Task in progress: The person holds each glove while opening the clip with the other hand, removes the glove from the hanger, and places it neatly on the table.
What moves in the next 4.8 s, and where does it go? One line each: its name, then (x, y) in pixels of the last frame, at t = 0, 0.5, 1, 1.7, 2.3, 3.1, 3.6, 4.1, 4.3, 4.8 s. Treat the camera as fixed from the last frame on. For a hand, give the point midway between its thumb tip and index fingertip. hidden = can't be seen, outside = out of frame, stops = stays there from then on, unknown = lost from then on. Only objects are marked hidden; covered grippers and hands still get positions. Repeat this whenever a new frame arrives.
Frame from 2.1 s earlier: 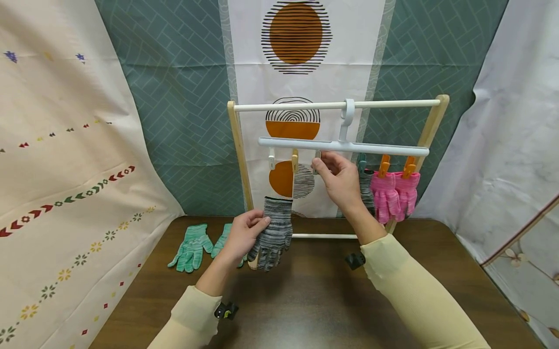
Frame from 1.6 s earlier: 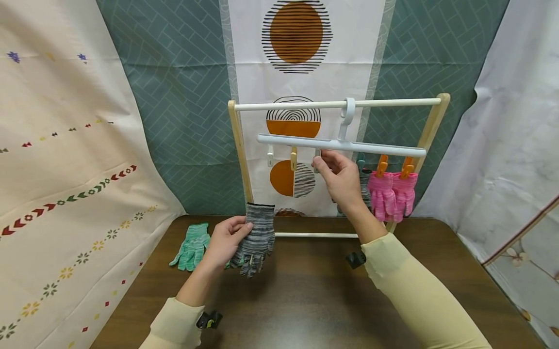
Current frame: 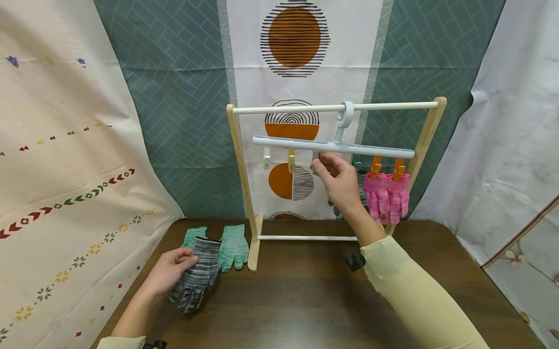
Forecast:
gray striped knit glove: (199, 273) (189, 283) (181, 287) (180, 292) (182, 295) stops
left hand: (193, 255) (182, 262) (174, 270) (172, 280) (171, 284) (170, 267) (182, 253) (200, 244) (208, 241) (217, 243)
right hand: (312, 158) (312, 159) (313, 161) (320, 169) (336, 175) (357, 177) (357, 176) (352, 172) (349, 171) (348, 167)

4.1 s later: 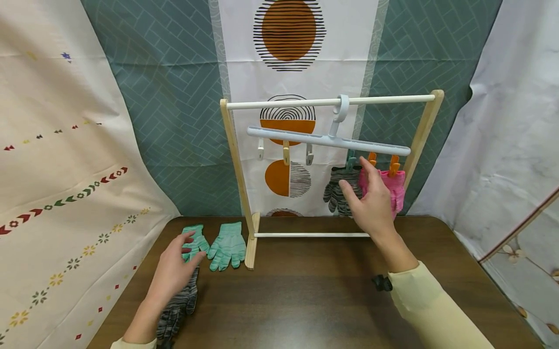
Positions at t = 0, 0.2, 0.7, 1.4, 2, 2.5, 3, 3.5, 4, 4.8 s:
gray striped knit glove: (338, 190) (338, 190) (338, 190) (338, 190) (338, 190) (338, 190) (329, 209) (331, 214) stops
left hand: (196, 243) (204, 240) (213, 241) (246, 230) (274, 221) (299, 199) (320, 188) (325, 193) (328, 195) (326, 198)
right hand: (349, 169) (346, 168) (345, 164) (344, 161) stops

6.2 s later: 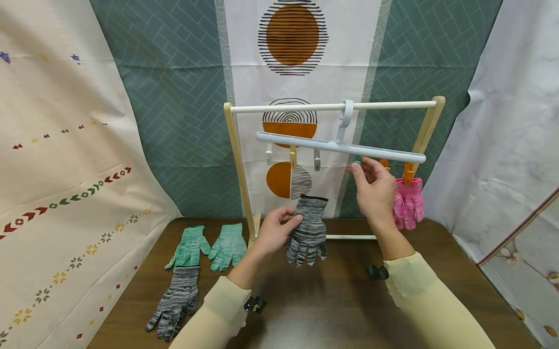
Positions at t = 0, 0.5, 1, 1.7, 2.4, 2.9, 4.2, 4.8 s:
gray striped knit glove: (308, 231) (295, 238) (281, 243) (264, 251) (245, 263) (238, 274) (231, 292) (230, 293)
left hand: (299, 217) (285, 224) (269, 230) (251, 234) (232, 246) (226, 255) (219, 275) (216, 278)
right hand: (353, 160) (356, 160) (357, 160) (357, 161) (358, 161) (361, 162) (362, 165) (367, 172)

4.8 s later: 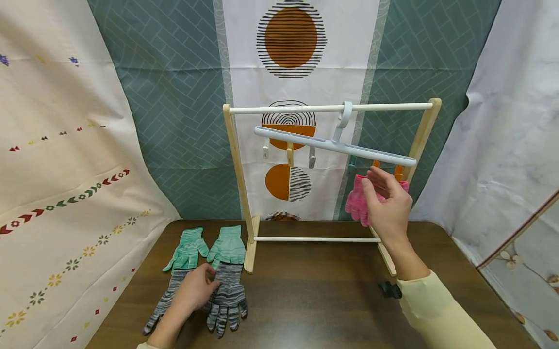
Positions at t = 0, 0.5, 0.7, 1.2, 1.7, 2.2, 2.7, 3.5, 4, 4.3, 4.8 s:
left hand: (214, 280) (210, 276) (208, 272) (209, 254) (221, 239) (238, 232) (256, 230) (278, 229) (289, 227) (292, 227) (301, 221)
right hand: (365, 174) (371, 178) (374, 180) (383, 183) (385, 184) (381, 182) (375, 176) (373, 170) stops

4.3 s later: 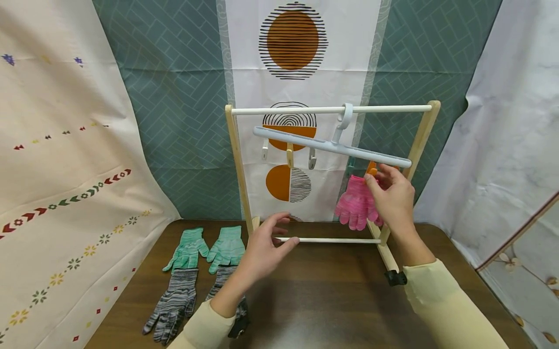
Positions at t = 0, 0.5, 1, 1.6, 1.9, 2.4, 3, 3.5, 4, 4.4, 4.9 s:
pink knit glove: (355, 204) (355, 204) (355, 204) (358, 217) (358, 217) (359, 220) (359, 218) (354, 221) (342, 227) (330, 232) (315, 238)
left hand: (293, 227) (302, 221) (319, 210) (346, 204) (349, 205) (349, 207) (349, 206) (344, 209) (334, 215) (322, 219) (307, 225)

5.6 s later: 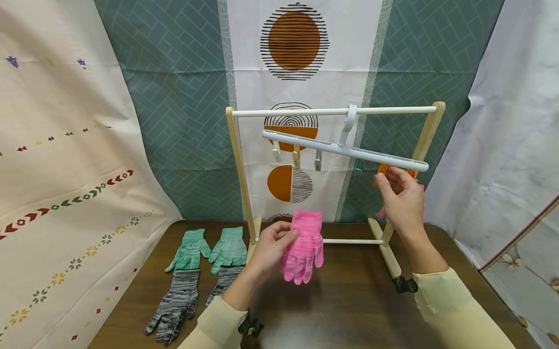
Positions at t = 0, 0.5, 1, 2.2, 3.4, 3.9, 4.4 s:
pink knit glove: (303, 246) (293, 255) (283, 265) (276, 282) (273, 291) stops
left hand: (294, 230) (285, 238) (276, 248) (268, 266) (262, 274) (261, 274) (260, 268)
right hand: (379, 170) (382, 171) (384, 173) (397, 183) (425, 183) (420, 181) (415, 178)

